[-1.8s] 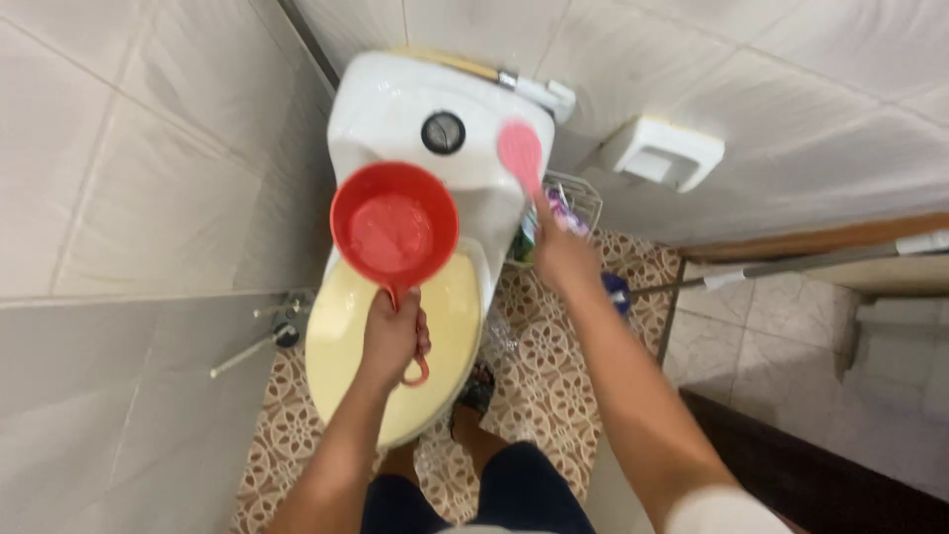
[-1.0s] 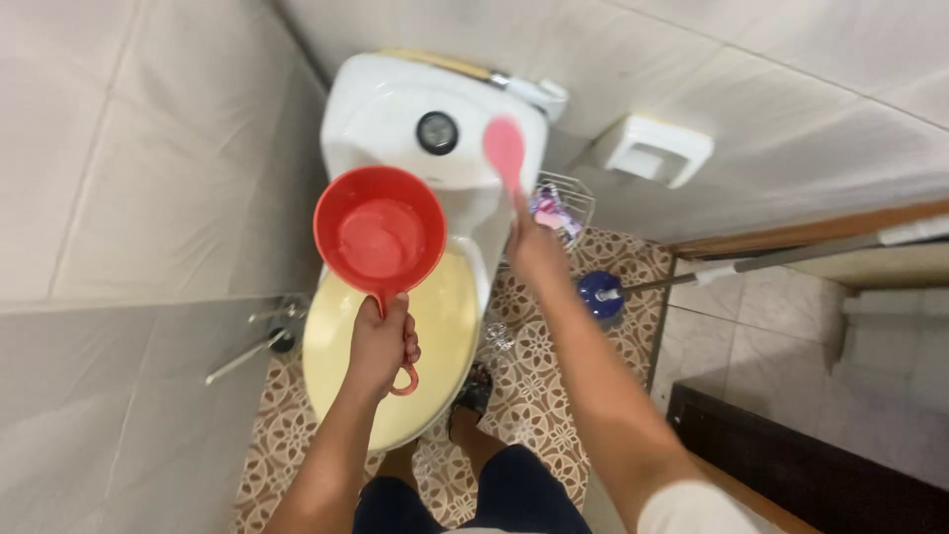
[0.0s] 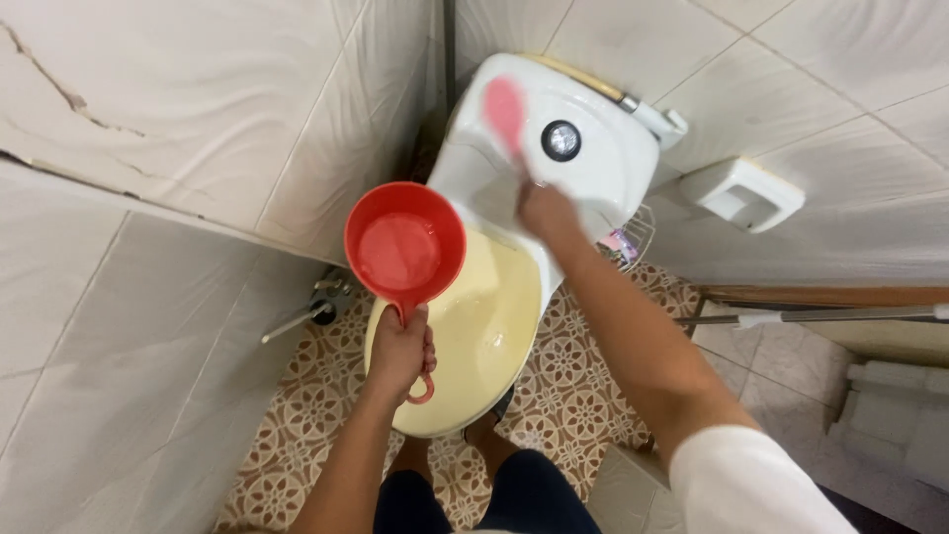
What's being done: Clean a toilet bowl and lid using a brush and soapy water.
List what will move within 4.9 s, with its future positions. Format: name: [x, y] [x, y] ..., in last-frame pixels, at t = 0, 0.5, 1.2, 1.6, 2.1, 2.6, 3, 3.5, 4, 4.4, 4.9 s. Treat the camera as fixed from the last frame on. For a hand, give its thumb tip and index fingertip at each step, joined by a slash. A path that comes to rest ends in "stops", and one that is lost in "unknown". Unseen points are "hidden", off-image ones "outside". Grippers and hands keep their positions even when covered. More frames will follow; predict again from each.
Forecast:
red plastic water dipper: [403, 249] [415, 243] [415, 244] [431, 244] [485, 220] [510, 226] [503, 226] [533, 238] [534, 254] [554, 255] [589, 274]
pink scrub brush: [507, 119] [536, 127] [468, 112] [567, 103] [574, 113] [603, 140] [580, 133] [623, 174] [626, 211] [629, 193] [650, 250]
left hand: [423, 304]/[420, 321] [428, 299]/[423, 314] [432, 297]/[430, 315] [447, 299]/[444, 317] [499, 276]/[494, 295] [522, 281]/[516, 300] [522, 281]/[515, 299] [546, 292]/[540, 309] [545, 309]/[537, 324] [560, 308]/[553, 325] [581, 325]/[569, 337]
right hand: [526, 189]/[532, 156] [533, 200]/[537, 191] [522, 169]/[524, 161] [586, 171]/[581, 130] [585, 185]/[585, 140] [608, 208]/[613, 169] [585, 210]/[591, 165] [623, 251]/[627, 204] [626, 259]/[642, 223] [622, 265]/[631, 226] [635, 301]/[655, 279]

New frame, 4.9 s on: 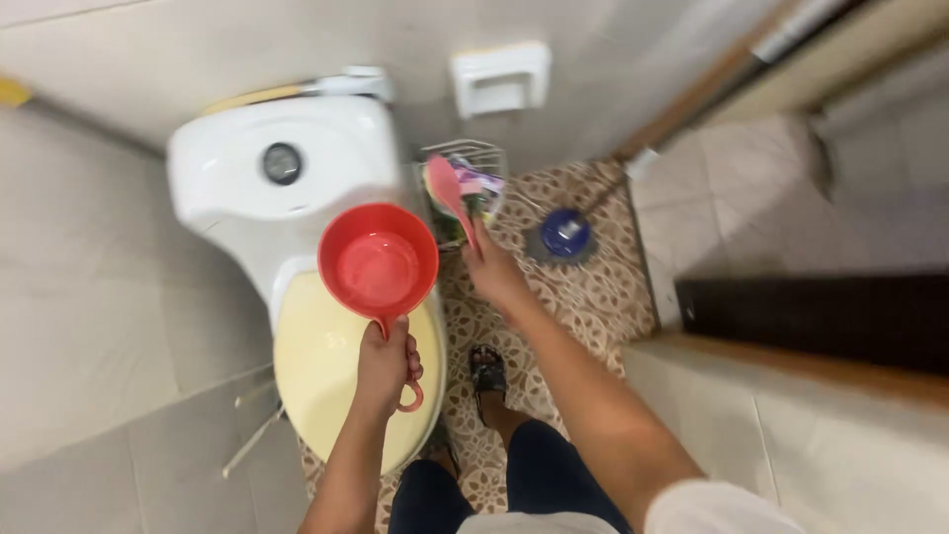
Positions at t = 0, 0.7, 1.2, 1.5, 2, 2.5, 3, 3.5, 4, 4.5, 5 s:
red plastic water dipper: [378, 266] [604, 440] outside outside [624, 518] [626, 493] [600, 488] [627, 499] [610, 500] [591, 498] [585, 516]
pink scrub brush: [449, 193] [582, 483] outside outside outside outside outside outside outside outside outside
left hand: [402, 315]/[400, 332] [567, 471]/[554, 473] outside outside [591, 532]/[588, 531] [594, 504]/[590, 494] [594, 506]/[588, 493] [610, 514]/[601, 499] [606, 507]/[594, 494] [606, 494]/[592, 484] [611, 500]/[612, 488]
right hand: [466, 248]/[478, 212] [556, 520]/[555, 514] outside outside outside outside outside outside outside outside outside

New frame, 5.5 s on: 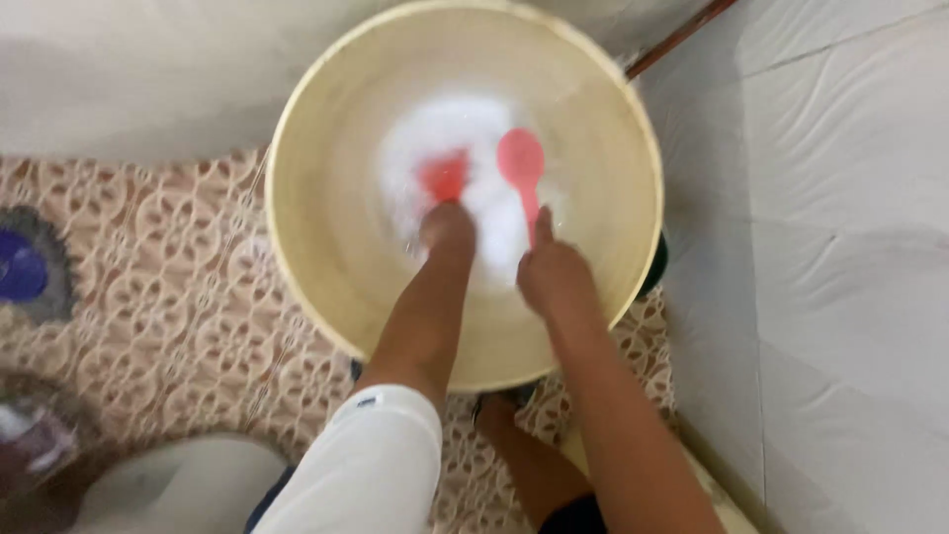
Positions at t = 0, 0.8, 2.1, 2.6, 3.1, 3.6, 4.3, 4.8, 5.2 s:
red plastic water dipper: [445, 177] [437, 189] outside outside outside outside outside outside outside
pink scrub brush: [523, 169] [514, 180] outside outside outside outside outside outside outside
left hand: [455, 221]/[444, 212] [466, 218]/[459, 218] outside outside outside outside outside outside outside
right hand: [531, 254]/[553, 209] [522, 267]/[545, 219] outside outside outside outside outside outside outside

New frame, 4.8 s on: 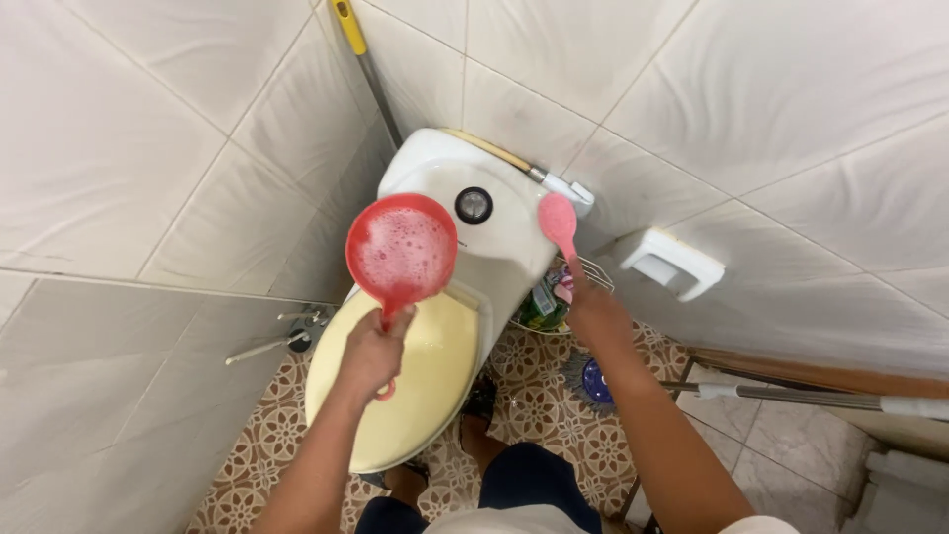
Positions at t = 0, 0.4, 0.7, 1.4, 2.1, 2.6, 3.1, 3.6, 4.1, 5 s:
red plastic water dipper: [400, 252] [451, 224] [449, 214] [404, 260] [376, 288] [356, 313] [353, 326] [282, 392] [218, 404] [289, 284]
pink scrub brush: [560, 228] [473, 161] [526, 227] [519, 251] [447, 220] [457, 186] [432, 232] [445, 219] [414, 209] [379, 218]
left hand: [411, 309]/[399, 337] [448, 268]/[418, 268] [445, 255]/[426, 288] [422, 315]/[420, 326] [387, 344]/[384, 355] [377, 370]/[375, 382] [375, 384]/[374, 397] [314, 444]/[317, 454] [241, 463]/[243, 474] [315, 328]/[317, 340]
right hand: [570, 301]/[568, 258] [505, 231]/[501, 212] [547, 290]/[543, 249] [550, 317]/[540, 271] [495, 263]/[479, 224] [483, 251]/[478, 211] [483, 276]/[462, 240] [480, 270]/[467, 230] [442, 264]/[436, 227] [414, 270]/[403, 243]

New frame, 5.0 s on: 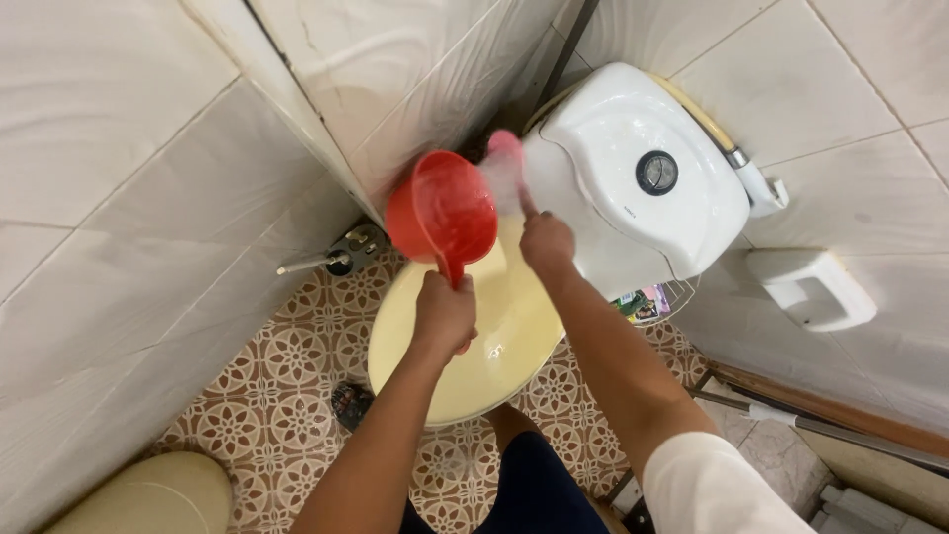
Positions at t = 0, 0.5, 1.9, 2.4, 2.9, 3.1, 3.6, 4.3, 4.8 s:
red plastic water dipper: [443, 214] [417, 260] [510, 171] [639, 219] [708, 217] [733, 221] [742, 227] [723, 222] [736, 189]
pink scrub brush: [509, 159] [552, 102] [544, 110] [708, 251] [697, 269] [694, 255] [680, 273] [670, 243] [687, 245]
left hand: [466, 274]/[458, 287] [431, 313]/[428, 331] [519, 239]/[515, 254] [604, 287]/[585, 293] [670, 288]/[644, 270] [699, 292]/[668, 286] [709, 299]/[685, 305] [689, 304]/[662, 302] [694, 283]/[673, 268]
right hand: [531, 228]/[525, 194] [555, 182]/[560, 138] [613, 134]/[563, 106] [680, 311]/[708, 283] [668, 305]/[678, 287] [657, 299]/[670, 279] [653, 326]/[671, 301] [638, 287]/[646, 268] [660, 282]/[669, 267]

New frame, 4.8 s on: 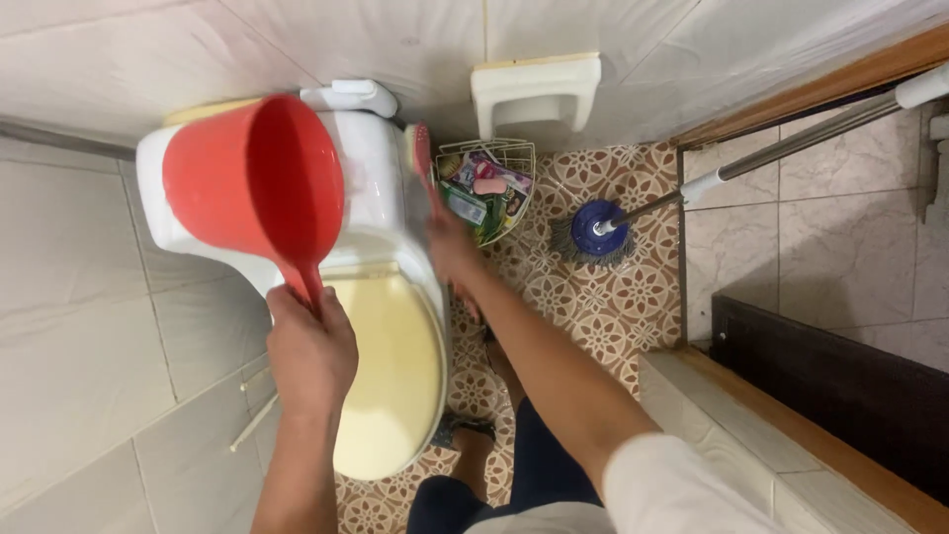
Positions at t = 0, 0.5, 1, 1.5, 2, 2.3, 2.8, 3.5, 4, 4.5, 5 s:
red plastic water dipper: [259, 185] [289, 195] [261, 211] [275, 244] [278, 327] [287, 340] [295, 354] [291, 355] [290, 344] [278, 358] [253, 370]
pink scrub brush: [423, 162] [430, 187] [433, 194] [427, 239] [420, 266] [416, 284] [429, 272] [402, 254] [386, 246] [398, 251] [397, 258]
left hand: [326, 293]/[302, 296] [346, 288]/[341, 297] [326, 290]/[331, 304] [330, 329]/[344, 326] [322, 396]/[332, 402] [322, 404]/[330, 412] [326, 414]/[329, 431] [324, 411]/[331, 417] [322, 400]/[329, 414] [311, 410]/[318, 423] [292, 420]/[299, 433]
right hand: [430, 221]/[437, 189] [438, 233]/[439, 200] [442, 241]/[440, 208] [424, 295]/[433, 264] [405, 328]/[424, 289] [458, 340]/[453, 318] [495, 300]/[455, 271] [487, 283]/[432, 251] [464, 285]/[419, 250] [484, 301]/[429, 262] [479, 294]/[420, 261]

